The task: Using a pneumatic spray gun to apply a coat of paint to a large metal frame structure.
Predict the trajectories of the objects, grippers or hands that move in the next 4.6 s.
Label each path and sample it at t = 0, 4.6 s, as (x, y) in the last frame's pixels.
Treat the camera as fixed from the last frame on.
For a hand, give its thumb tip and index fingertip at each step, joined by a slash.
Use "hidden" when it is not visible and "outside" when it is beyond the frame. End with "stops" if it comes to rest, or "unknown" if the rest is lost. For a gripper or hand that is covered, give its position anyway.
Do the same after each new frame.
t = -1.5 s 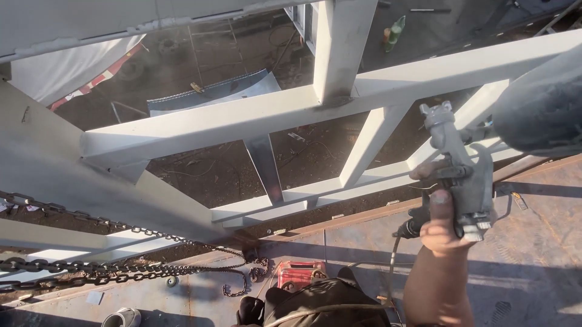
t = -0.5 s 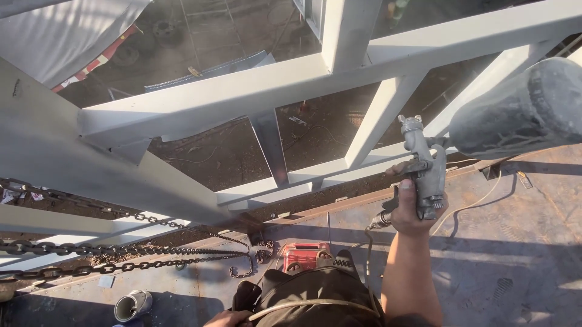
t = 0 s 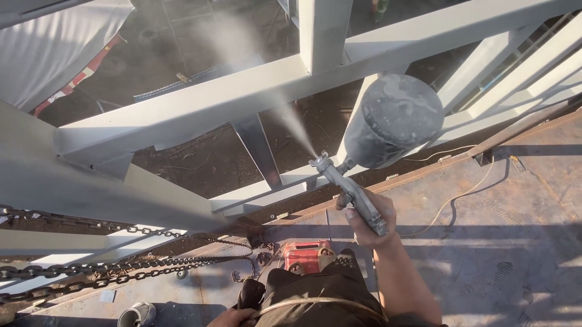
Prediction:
grey spray gun with paint cup: (356, 163) outside
thin air hose: (323, 301) (570, 172)
right hand: (350, 208)/(347, 188) outside

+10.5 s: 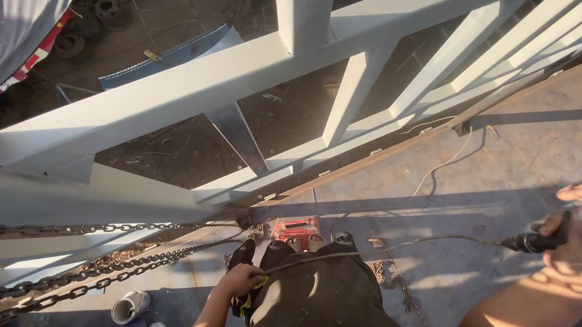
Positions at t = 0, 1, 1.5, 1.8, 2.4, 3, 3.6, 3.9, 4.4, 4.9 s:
grey spray gun with paint cup: (568, 227) (401, 173) (334, 201) (296, 234) (298, 250) (301, 250) (305, 247) (313, 242) (336, 240) (360, 234)
black and yellow gloves: (244, 272) (250, 316) (250, 316) (236, 309) (250, 282) (245, 307) (258, 291) (262, 279) (273, 269) (284, 253)
thin air hose: (382, 249) (318, 257) (292, 262) (278, 274) (204, 311) outside (193, 321) (203, 303) (208, 291) (204, 275)
left hand: (262, 278)/(263, 280) (263, 309)/(263, 305) (256, 294)/(251, 277) (253, 285)/(251, 275) (257, 265)/(265, 269) (261, 266)/(264, 262) (271, 261)/(283, 267) (291, 259)/(282, 265) (296, 272)/(321, 249) (313, 274)/(335, 242)
right hand: (568, 213)/(544, 206) (386, 216)/(381, 209) (336, 246)/(329, 237) (309, 279)/(311, 270) (312, 295)/(299, 280) (324, 290)/(309, 270) (321, 287)/(322, 278) (328, 289)/(312, 264) (362, 288)/(337, 273) (377, 301)/(356, 286)

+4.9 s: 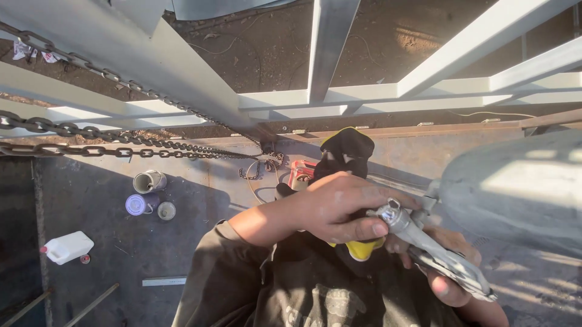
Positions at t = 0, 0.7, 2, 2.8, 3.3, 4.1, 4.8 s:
grey spray gun with paint cup: (438, 207) (421, 204) (423, 196) (415, 191) (411, 174) (399, 133) (432, 105)
black and yellow gloves: (350, 195) (323, 220) (334, 203) (329, 208) (323, 205) (262, 214) (260, 212)
thin air hose: (250, 183) (249, 188) (250, 185) (252, 183) (250, 190) (346, 187) (346, 183)
left hand: (381, 229)/(416, 206) (379, 209)/(365, 225) (368, 210)/(398, 197) (374, 212)/(365, 203) (347, 181)/(351, 177) (267, 203)/(267, 213) (264, 202)/(263, 214)
right hand: (437, 281)/(405, 254) (403, 264)/(383, 243) (418, 258)/(396, 229) (411, 256)/(392, 231) (402, 227)/(394, 220) (382, 170)/(381, 167) (405, 154)/(431, 115)

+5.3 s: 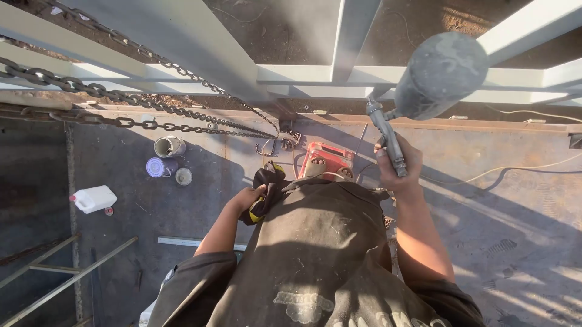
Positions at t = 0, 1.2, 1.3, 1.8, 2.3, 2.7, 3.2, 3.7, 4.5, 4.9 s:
grey spray gun with paint cup: (400, 111) (394, 110) (407, 105) (459, 93) (393, 114) (375, 117) (392, 113) (381, 126) (409, 184) (426, 188)
black and yellow gloves: (262, 194) (258, 206) (259, 203) (263, 199) (263, 199) (256, 201) (254, 202) (257, 203) (274, 199) (284, 191)
thin air hose: (364, 171) (326, 177) (331, 174) (360, 161) (327, 177) (332, 176) (339, 173) (338, 178) (359, 184) (380, 179)
left hand: (266, 185)/(265, 198) (262, 198)/(258, 211) (263, 197)/(259, 209) (267, 191)/(263, 201) (265, 193)/(261, 203) (258, 205)/(253, 213) (254, 204)/(249, 213) (258, 206)/(254, 213) (276, 202)/(271, 207) (276, 194)/(273, 195)
right hand: (380, 147)/(380, 143) (377, 143)/(376, 137) (383, 140)/(383, 136) (401, 143)/(404, 147) (379, 144)/(380, 139) (361, 145)/(365, 135) (376, 141)/(375, 134) (367, 156)/(370, 148) (396, 214)/(395, 194) (411, 223)/(414, 203)

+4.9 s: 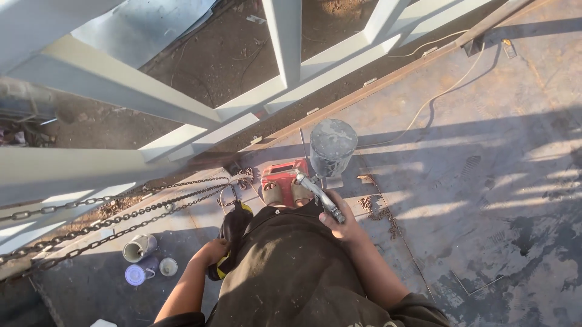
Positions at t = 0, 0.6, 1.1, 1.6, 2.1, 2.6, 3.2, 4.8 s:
grey spray gun with paint cup: (320, 177) (335, 175) (370, 125) (453, 3) (409, 43) (423, 21) (384, 64) (390, 55)
black and yellow gloves: (231, 240) (239, 232) (227, 250) (219, 242) (218, 238) (219, 241) (220, 248) (212, 261)
thin air hose: (276, 193) (297, 172) (315, 154) (314, 131) (319, 134) (310, 124) (314, 139) (301, 125)
left hand: (224, 247)/(223, 248) (244, 237)/(241, 243) (228, 257)/(231, 263) (211, 258)/(217, 265) (209, 258)/(210, 267) (211, 264)/(209, 273) (210, 274)/(211, 284) (202, 285)/(199, 294)
right hand: (323, 215)/(320, 195) (331, 204)/(328, 192) (346, 147)/(347, 140) (426, 16)/(444, 1) (381, 65)/(391, 56) (396, 41)/(405, 39) (364, 77)/(365, 75) (372, 65)/(378, 56)

